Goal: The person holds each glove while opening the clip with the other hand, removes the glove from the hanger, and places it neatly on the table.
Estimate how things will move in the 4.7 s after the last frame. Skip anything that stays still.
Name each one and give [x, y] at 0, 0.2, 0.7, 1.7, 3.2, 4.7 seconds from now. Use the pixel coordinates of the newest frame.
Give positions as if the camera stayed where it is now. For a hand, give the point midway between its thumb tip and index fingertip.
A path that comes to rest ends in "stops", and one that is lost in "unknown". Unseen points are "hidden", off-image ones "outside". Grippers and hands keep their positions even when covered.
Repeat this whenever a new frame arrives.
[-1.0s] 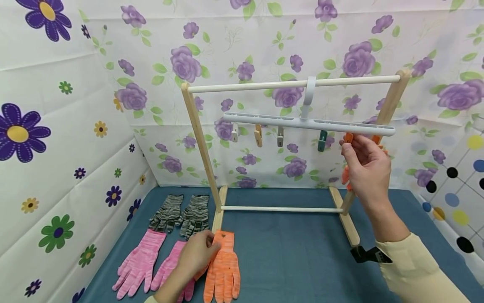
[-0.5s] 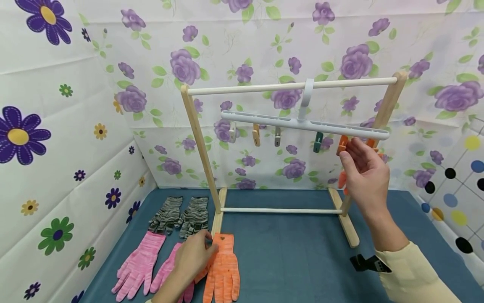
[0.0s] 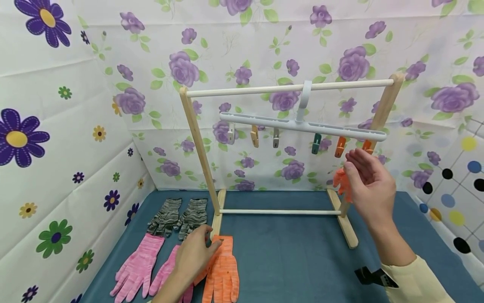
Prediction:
orange knit glove: [343, 181] [343, 181] [343, 181] [343, 181] [362, 181] [364, 192]
left hand: [216, 234] [219, 230] [232, 218] [280, 195] [347, 166] [352, 178]
right hand: [344, 156] [348, 159] [359, 165] [383, 165] [368, 153] [360, 154]

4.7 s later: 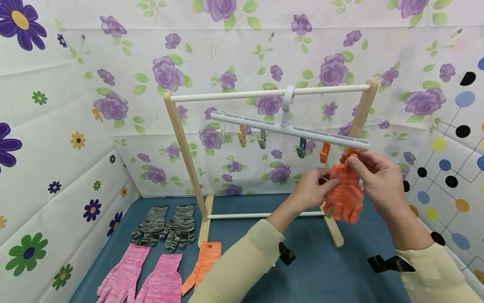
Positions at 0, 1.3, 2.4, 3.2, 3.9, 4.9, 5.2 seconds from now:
orange knit glove: [346, 192] [324, 198] [301, 203] [288, 212] [274, 226] [257, 257] [256, 261]
left hand: [336, 179] [315, 185] [292, 189] [278, 195] [264, 209] [250, 239] [247, 242]
right hand: [343, 155] [346, 154] [348, 153] [352, 156] [350, 168] [348, 185] [345, 191]

